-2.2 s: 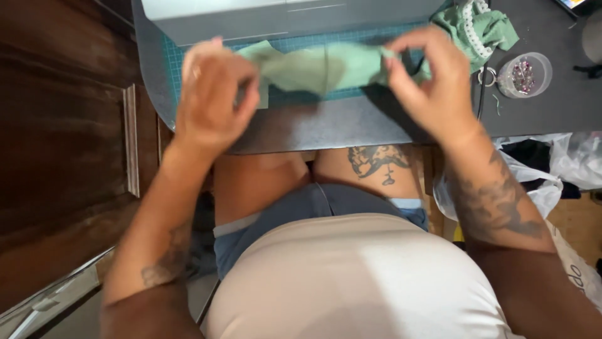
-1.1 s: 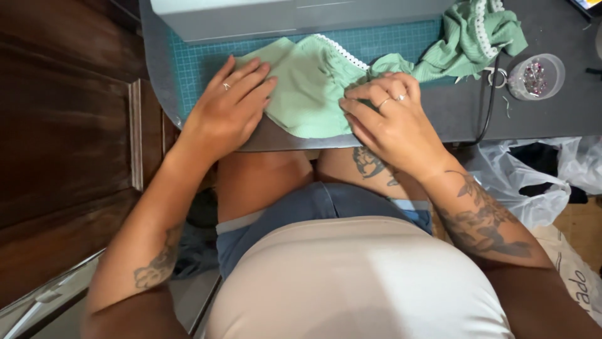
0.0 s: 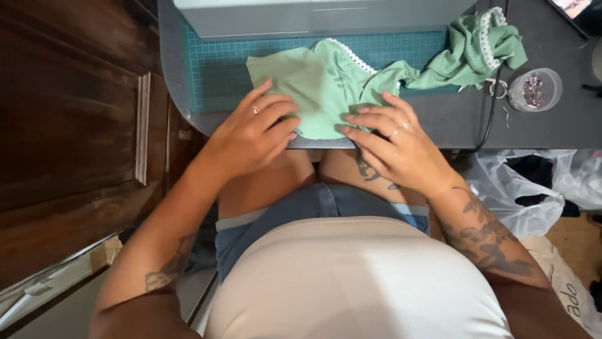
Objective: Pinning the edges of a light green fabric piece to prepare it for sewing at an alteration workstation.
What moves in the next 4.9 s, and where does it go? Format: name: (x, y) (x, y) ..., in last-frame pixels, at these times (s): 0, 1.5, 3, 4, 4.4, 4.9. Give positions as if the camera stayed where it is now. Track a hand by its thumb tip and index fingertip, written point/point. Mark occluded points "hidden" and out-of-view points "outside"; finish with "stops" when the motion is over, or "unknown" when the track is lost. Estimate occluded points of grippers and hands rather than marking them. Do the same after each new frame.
light green fabric garment with white lace trim: (325, 91) (335, 100) (328, 99) (343, 98) stops
left hand: (292, 132)/(297, 123) (296, 95)/(307, 77) (299, 97)/(296, 73) (339, 122)/(318, 108) (324, 115)/(309, 117) (329, 125)/(320, 119)
right hand: (354, 141)/(348, 129) (341, 117)/(342, 83) (354, 109)/(355, 102) (374, 112)/(376, 107) (384, 103)/(385, 99) (374, 106)/(381, 98)

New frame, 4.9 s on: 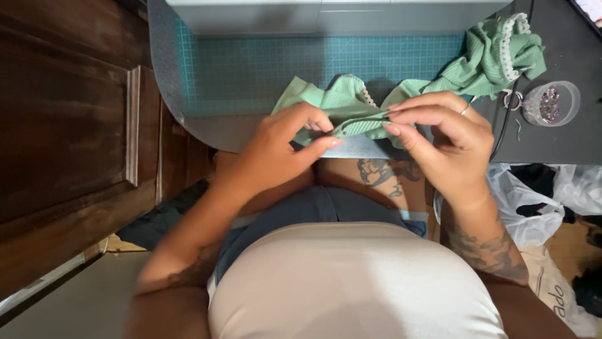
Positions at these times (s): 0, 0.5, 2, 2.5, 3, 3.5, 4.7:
light green fabric garment with white lace trim: (356, 113) (353, 112) (362, 120) (372, 117) (354, 124) (354, 136) (355, 134)
left hand: (335, 140)/(326, 133) (369, 162)/(350, 155) (317, 125)/(306, 129) (317, 134)/(330, 146) (319, 125)/(339, 134) (315, 139)/(345, 138) (305, 129)/(334, 123)
right hand: (386, 125)/(394, 118) (398, 106)/(407, 105) (414, 123)/(416, 120) (408, 128)/(417, 113) (361, 157)/(363, 144) (357, 131)/(341, 123) (362, 129)/(365, 117)

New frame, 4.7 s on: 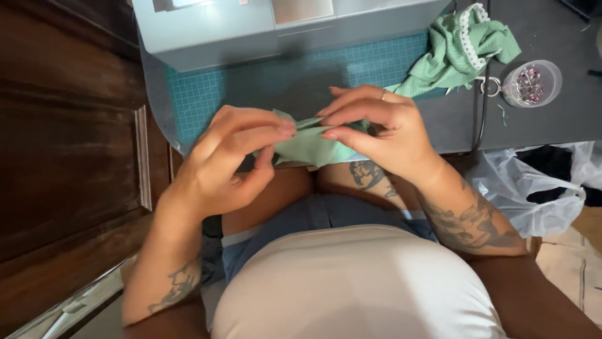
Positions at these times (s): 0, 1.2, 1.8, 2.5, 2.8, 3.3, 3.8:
light green fabric garment with white lace trim: (315, 141) (295, 142) (302, 143) (315, 140) (313, 140) stops
left hand: (268, 142)/(285, 134) (260, 134)/(274, 129) (266, 132)/(280, 133) (296, 133)/(283, 116) (296, 135)/(285, 117) (291, 130)/(283, 129) (286, 128)/(284, 133)
right hand: (325, 136)/(326, 125) (307, 142)/(310, 127) (320, 125)/(326, 128) (333, 120)/(340, 128) (334, 122)/(340, 126) (333, 123)/(342, 125) (320, 137)/(337, 128)

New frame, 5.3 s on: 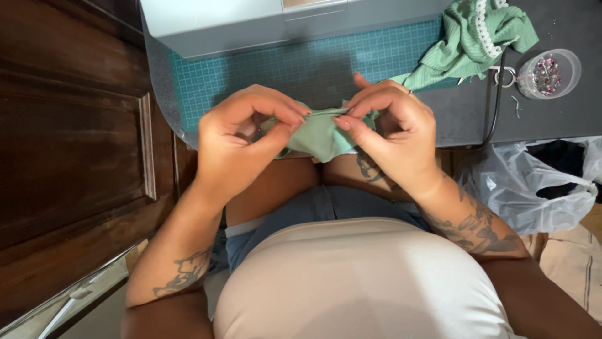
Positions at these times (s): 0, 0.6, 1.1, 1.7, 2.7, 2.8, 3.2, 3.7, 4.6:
light green fabric garment with white lace trim: (323, 132) (322, 131) (336, 133) (331, 133) (364, 118) (362, 116) stops
left hand: (289, 120)/(294, 126) (298, 118)/(298, 117) (331, 139)/(324, 122) (322, 123)/(319, 124) (311, 105)/(305, 107) (310, 107)/(304, 106) (311, 108)/(307, 109) stops
right hand: (338, 117)/(354, 118) (341, 118)/(339, 110) (344, 116)/(339, 113) (339, 122)/(342, 99) (564, 80)/(571, 70) (561, 79)/(562, 69) (562, 71)/(561, 74) (549, 80)/(562, 70) (592, 66)/(598, 66)

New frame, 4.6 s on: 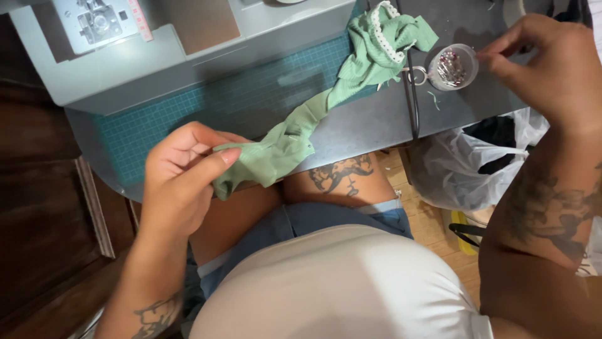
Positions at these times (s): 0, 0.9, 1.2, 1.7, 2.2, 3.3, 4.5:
light green fabric garment with white lace trim: (277, 151) (271, 155) (265, 159) (264, 156) (266, 156) (276, 162) (271, 157)
ball-head sewing pin: (474, 54) hidden hidden (267, 173) (269, 170) (278, 176) hidden
left hand: (233, 153)/(228, 153) (239, 152)/(237, 153) (239, 154)/(235, 155) (243, 158)/(242, 157) (248, 162)/(244, 162) (260, 176)/(255, 171) (241, 157)/(233, 155)
right hand: (486, 57)/(490, 57) (428, 95)/(428, 105) (286, 187)/(287, 186) (261, 186)/(266, 187) (264, 178)/(265, 179) (273, 182)/(273, 187) (309, 76)/(310, 70)

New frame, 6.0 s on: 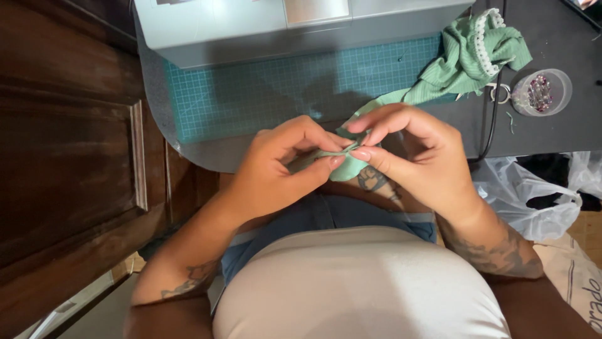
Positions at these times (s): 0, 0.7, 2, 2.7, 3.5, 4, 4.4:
light green fabric garment with white lace trim: (353, 151) (353, 147) (362, 145) (372, 151) (335, 146) (318, 136) (313, 142)
left hand: (339, 160)/(337, 155) (336, 153)/(329, 149) (343, 148)/(346, 162) (357, 148)/(369, 155) (316, 128)/(312, 121) (274, 126)/(270, 120) (266, 138)/(261, 132)
right hand: (357, 152)/(369, 145) (374, 145)/(389, 133) (387, 151)/(400, 147) (386, 156)/(401, 148) (345, 157)/(341, 108) (352, 129)/(359, 102) (343, 153)/(354, 134)

